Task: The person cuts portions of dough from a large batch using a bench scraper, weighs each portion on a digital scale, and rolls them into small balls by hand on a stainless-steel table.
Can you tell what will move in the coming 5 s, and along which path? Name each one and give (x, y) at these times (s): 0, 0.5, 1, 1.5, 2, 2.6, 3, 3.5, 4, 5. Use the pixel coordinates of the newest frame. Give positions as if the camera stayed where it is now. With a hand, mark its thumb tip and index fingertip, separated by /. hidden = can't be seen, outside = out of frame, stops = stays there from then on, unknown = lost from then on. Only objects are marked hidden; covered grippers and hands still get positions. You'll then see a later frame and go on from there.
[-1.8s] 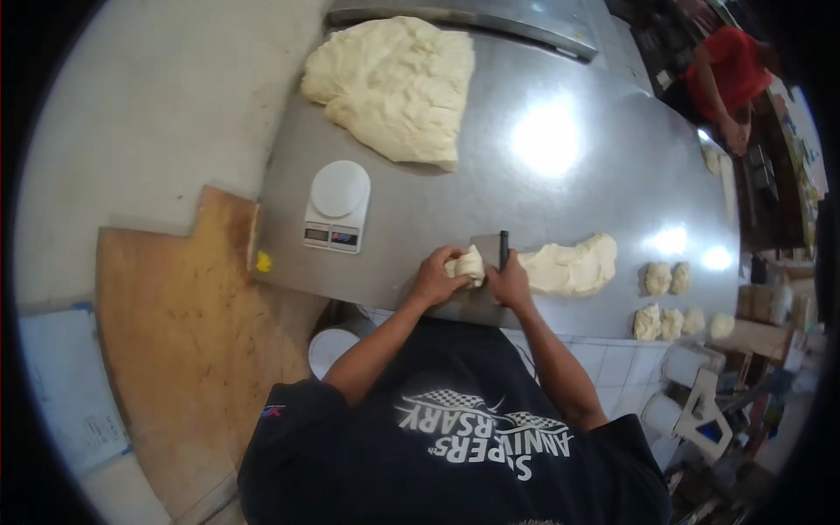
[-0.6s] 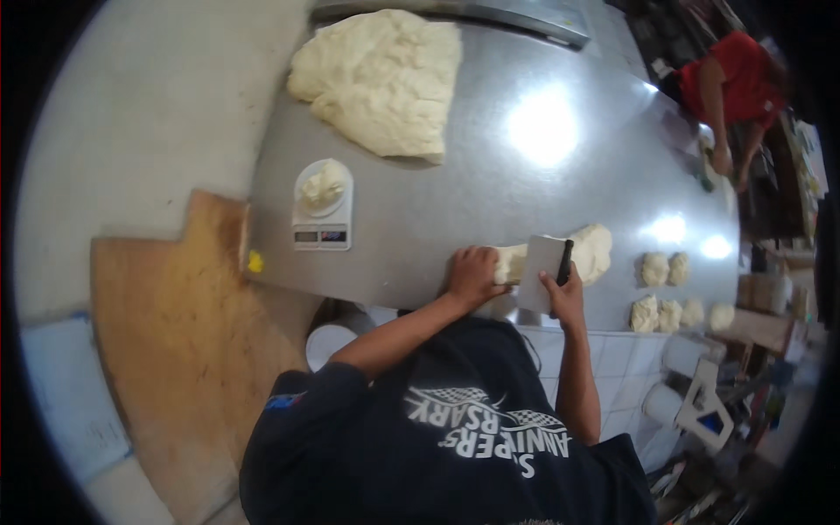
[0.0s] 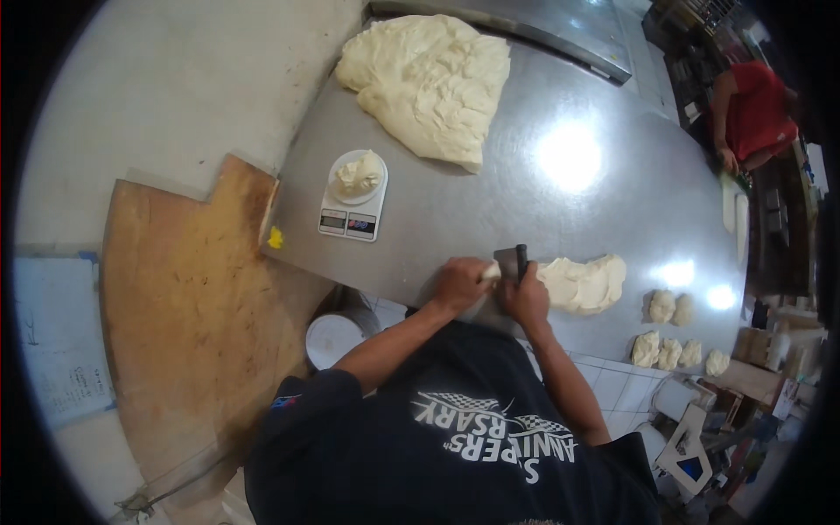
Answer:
metal bench scraper with black handle: (512, 266) (513, 276) (548, 285) (523, 271) (507, 271) (541, 280) (533, 286) (481, 243) (380, 190) (545, 265)
left hand: (495, 280)/(491, 262) (393, 181)/(374, 152) (517, 275)/(522, 264) (502, 274)/(504, 264) (370, 161)/(356, 148) (518, 276)/(522, 264) (509, 273)/(510, 268) (366, 182)/(355, 172) (359, 188)/(356, 183) (497, 301)/(504, 287)
right hand: (508, 281)/(526, 269) (509, 273)/(521, 265) (540, 286)/(549, 279) (513, 282)/(534, 277) (500, 275)/(519, 269) (535, 279)/(544, 271) (526, 286)/(538, 281) (474, 245)/(491, 239) (379, 197)/(398, 183) (540, 263)/(552, 260)

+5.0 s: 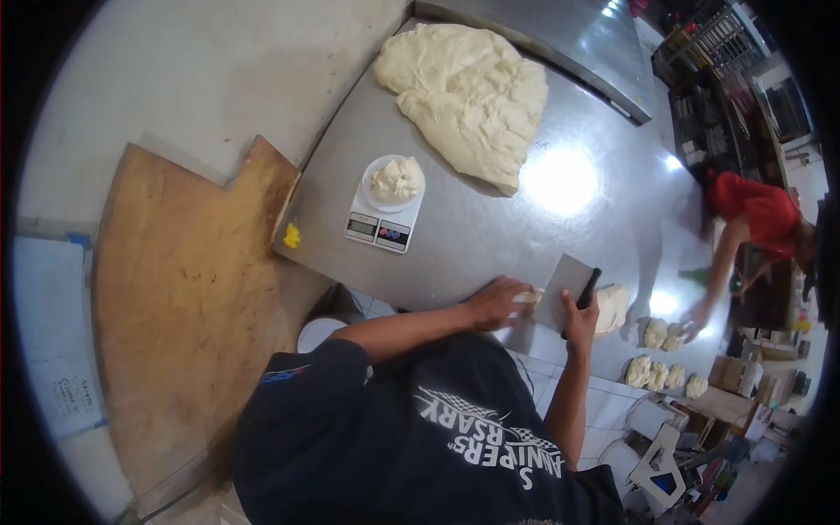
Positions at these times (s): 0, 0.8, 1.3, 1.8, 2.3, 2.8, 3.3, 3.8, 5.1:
metal bench scraper with black handle: (568, 291) (445, 213) (463, 191) (575, 271) (563, 293) (570, 295) (551, 317) (535, 303) (540, 298)
left hand: (519, 321)/(526, 309) (402, 188)/(396, 183) (493, 281)/(496, 270) (527, 329)/(540, 311) (395, 183)/(382, 158) (467, 244)/(469, 222) (522, 302)/(525, 293) (521, 295)/(522, 289) (411, 207)/(409, 169)
right hand: (565, 290)/(573, 287) (441, 214)/(460, 205) (458, 189)/(471, 179) (569, 271)/(578, 267) (562, 291)/(569, 289) (569, 292)/(577, 291) (548, 320)/(559, 316) (527, 308)/(548, 305) (537, 296)/(546, 293)

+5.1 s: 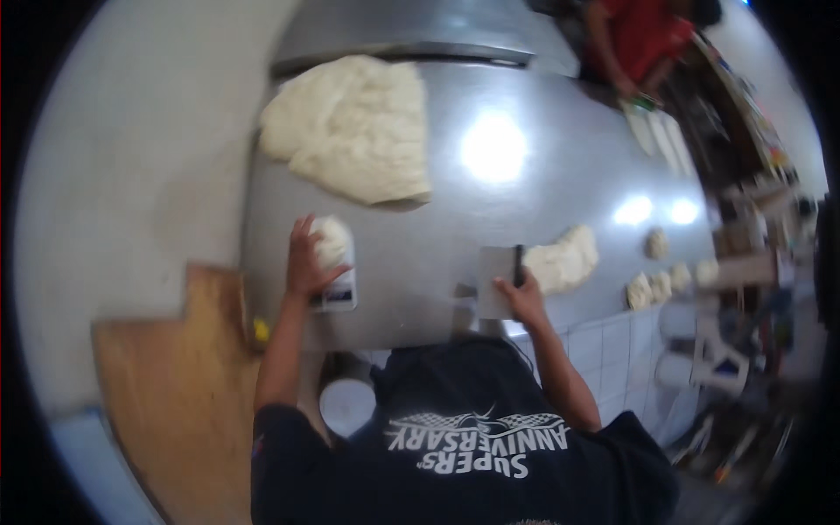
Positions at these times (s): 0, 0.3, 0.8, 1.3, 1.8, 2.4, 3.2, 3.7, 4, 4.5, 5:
metal bench scraper with black handle: (500, 278) (493, 279) (562, 298) (611, 331) (597, 304) (536, 262) (537, 271) (581, 246) (591, 240) (568, 252) (545, 260)
long strip of dough: (558, 262) (558, 262) (558, 262) (558, 262) (559, 258) (563, 258) (563, 258) (563, 258) (557, 262) (532, 268) (458, 260)
small lump of dough: (328, 240) (311, 232) (372, 195) (661, 236) (633, 239) (633, 239) hidden hidden hidden hidden hidden
small lump of dough: hidden hidden hidden hidden hidden (510, 280) (425, 255) (317, 237) stops
left hand: (344, 259)/(323, 229) (316, 229)/(292, 218) (382, 181)/(378, 173) (665, 243)/(679, 238) (551, 286)/(547, 247) (515, 301)/(516, 271) (429, 266)/(421, 244) (328, 248)/(316, 222) (457, 294)/(459, 274) (503, 317)/(481, 272) (423, 289)/(392, 246)
right hand: (495, 279)/(505, 270) (491, 278)/(503, 273) (564, 297)/(565, 298) (613, 329)/(611, 331) (597, 303)/(599, 302) (539, 273)/(550, 261) (534, 268)/(535, 262) (583, 238)/(578, 236) (591, 227)/(583, 232) (574, 224)/(553, 228) (544, 248)/(543, 248)

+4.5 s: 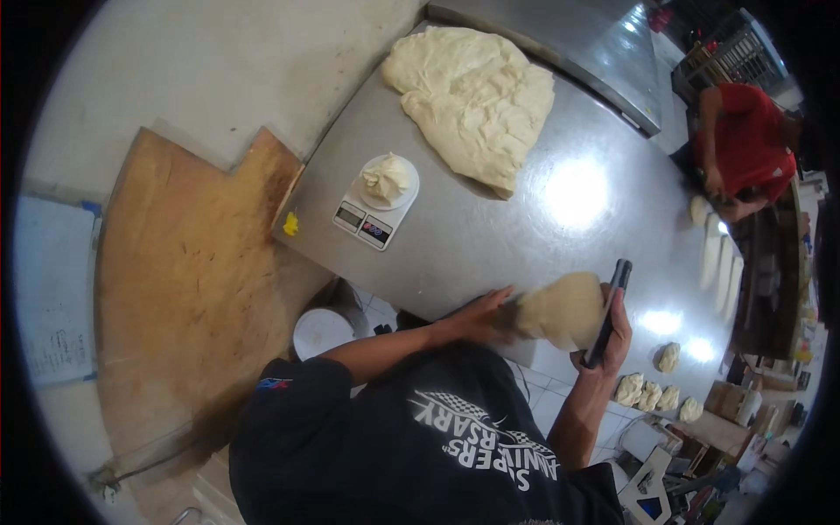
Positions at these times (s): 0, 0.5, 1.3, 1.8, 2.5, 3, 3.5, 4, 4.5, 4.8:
metal bench scraper with black handle: (604, 315) (573, 311) (450, 252) (472, 266) (461, 269) (447, 258) (463, 264) (470, 271) (462, 273) (471, 275)
long strip of dough: (562, 311) (502, 267) (512, 269) stops
small lump of dough: (386, 179) (386, 179) (386, 179) (386, 179) (386, 179) (386, 179) (386, 179) (386, 179) (396, 177) (372, 160)
left hand: (508, 339)/(513, 288) (456, 273)/(452, 219) (407, 208)/(410, 192) (445, 263)/(451, 246) (440, 258)/(441, 250) (413, 221)/(416, 212) (432, 251)/(436, 234) (444, 255)/(446, 248) (411, 198)/(396, 154) (386, 157)/(370, 146)
right hand: (622, 294)/(604, 287) (579, 301)/(577, 301) (448, 258)/(469, 254) (469, 257)/(476, 257) (457, 268)/(475, 265) (443, 264)/(464, 259) (458, 259)/(462, 259) (465, 267)/(476, 264) (457, 267)/(468, 264) (467, 270)/(477, 271)

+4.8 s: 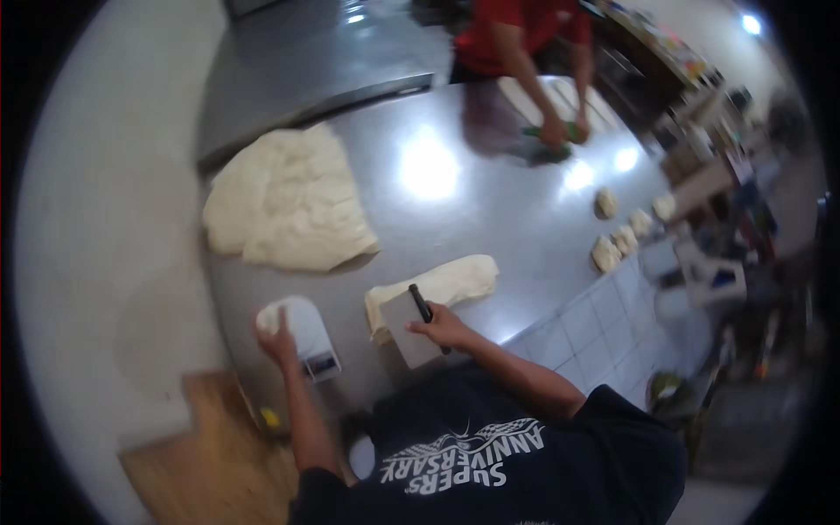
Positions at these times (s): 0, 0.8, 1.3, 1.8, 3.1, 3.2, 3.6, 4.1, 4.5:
metal bench scraper with black handle: (413, 324) (557, 311) (581, 319) (501, 298) (410, 298) (407, 298) (428, 298) (419, 311) (409, 318)
small lump of dough: (272, 319) (543, 237) (582, 217) stops
left hand: (278, 308)/(260, 310) (550, 235)/(555, 216) (593, 259)/(576, 247) (427, 320)/(388, 287) (314, 328)/(276, 300) (308, 336)/(281, 308) (420, 330)/(408, 317) (416, 332)/(409, 327) (403, 339)/(398, 333)
right hand: (407, 325)/(414, 317) (560, 307)/(559, 308) (584, 316)/(583, 315) (500, 301)/(501, 287) (411, 304)/(420, 287) (409, 306)/(418, 289) (422, 300)/(424, 291) (427, 319)/(429, 298) (411, 328)/(418, 310)

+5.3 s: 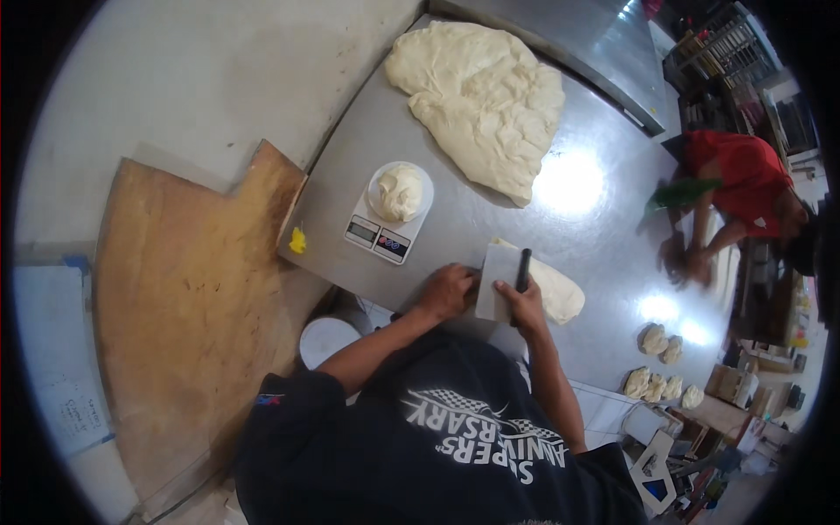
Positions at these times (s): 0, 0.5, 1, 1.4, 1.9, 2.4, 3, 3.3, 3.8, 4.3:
metal bench scraper with black handle: (503, 281) (510, 288) (504, 290) (515, 297) (573, 356) (584, 429) (588, 353) (545, 280) (518, 256) (521, 268)
long strip of dough: (543, 285) (543, 285) (543, 285) (543, 285) (543, 285) (556, 288) (571, 293) (551, 286) (561, 288) (561, 288)
small lump of dough: (399, 192) (399, 192) (404, 192) (384, 169) (634, 273) (710, 360) (687, 358) stops
small lump of dough: hidden hidden hidden hidden hidden hidden hidden hidden (494, 267) (422, 210)
left hand: (472, 288)/(477, 279) (484, 287)/(482, 276) (413, 223)/(411, 170) (396, 172)/(392, 152) (640, 286)/(655, 281) (716, 371)/(721, 361) (540, 298)/(549, 264) (503, 298)/(520, 246) (491, 288)/(501, 255) (423, 229)/(431, 188)
right hand: (497, 281)/(505, 271) (505, 288)/(516, 280) (499, 291)/(511, 284) (510, 299)/(523, 299) (573, 358)/(574, 359) (589, 424)/(584, 426) (584, 353)/(587, 349) (544, 290)/(556, 284) (511, 267)/(529, 261) (516, 265)/(536, 264)

